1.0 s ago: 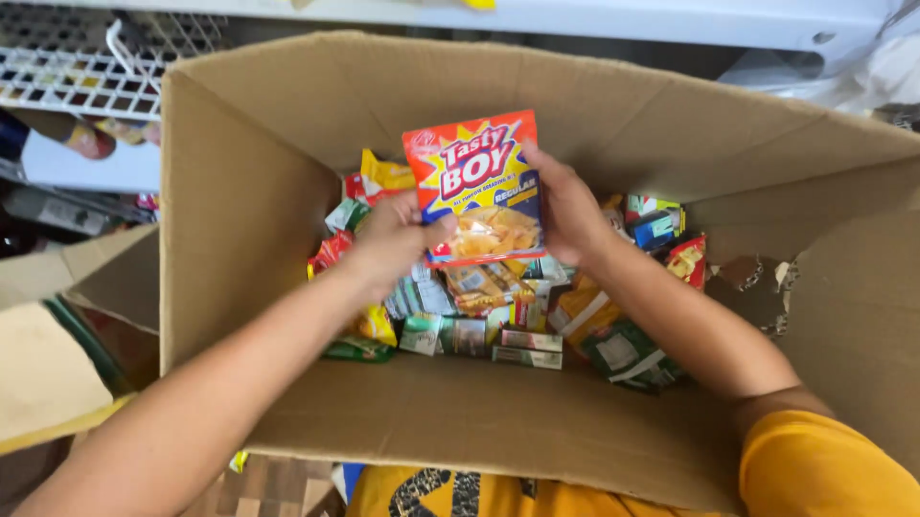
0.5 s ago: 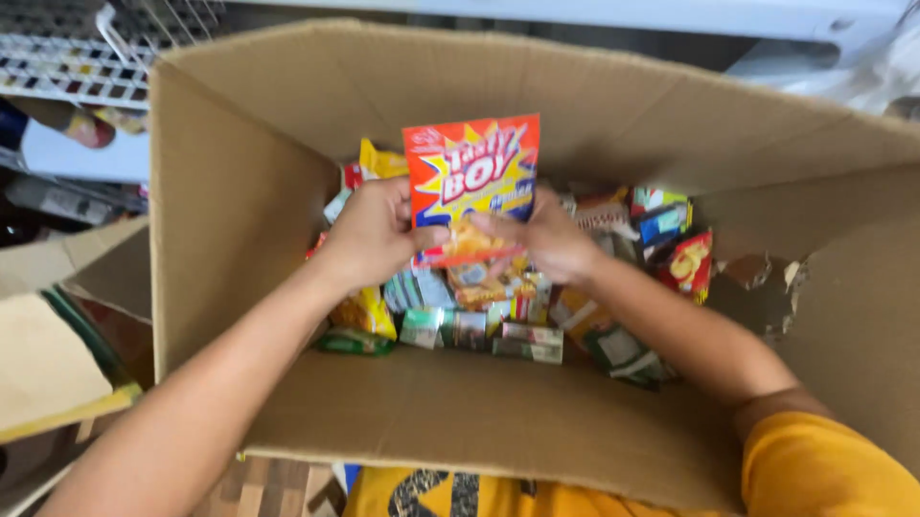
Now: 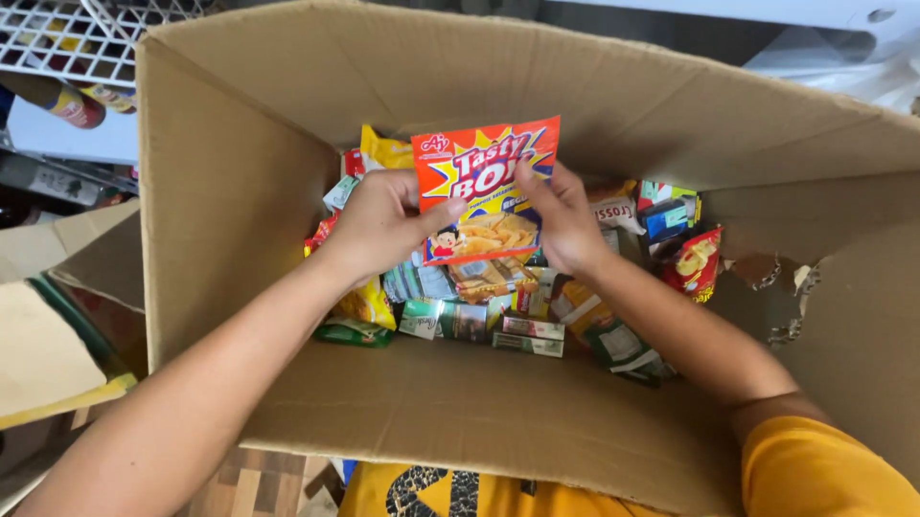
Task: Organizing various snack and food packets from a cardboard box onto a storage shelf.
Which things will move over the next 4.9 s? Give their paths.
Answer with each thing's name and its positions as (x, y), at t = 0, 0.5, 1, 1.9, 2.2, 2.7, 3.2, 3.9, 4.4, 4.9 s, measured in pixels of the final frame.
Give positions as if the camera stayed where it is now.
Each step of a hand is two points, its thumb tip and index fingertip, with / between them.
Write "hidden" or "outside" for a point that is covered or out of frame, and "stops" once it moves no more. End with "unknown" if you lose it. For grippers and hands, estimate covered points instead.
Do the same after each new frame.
red Tasty Boy breading mix packet: (484, 191) (473, 202) (485, 166) (480, 181) (487, 191) (489, 204) (488, 217) (490, 189) (488, 204) (466, 155)
left hand: (463, 199)/(466, 202) (457, 177)/(458, 199) (461, 219)/(469, 186) (477, 209)/(466, 189) (478, 208)/(467, 194) (458, 173)/(461, 192) (429, 160)/(461, 185) (482, 227)/(478, 200) (469, 193)/(482, 193) (449, 198)/(446, 154)
right hand: (527, 167)/(502, 160) (519, 163)/(468, 172) (494, 212)/(491, 176) (490, 226)/(480, 183) (488, 230)/(478, 189) (534, 161)/(494, 170) (549, 144)/(507, 157) (537, 161)/(504, 171) (555, 149)/(510, 157) (491, 234)/(476, 197)

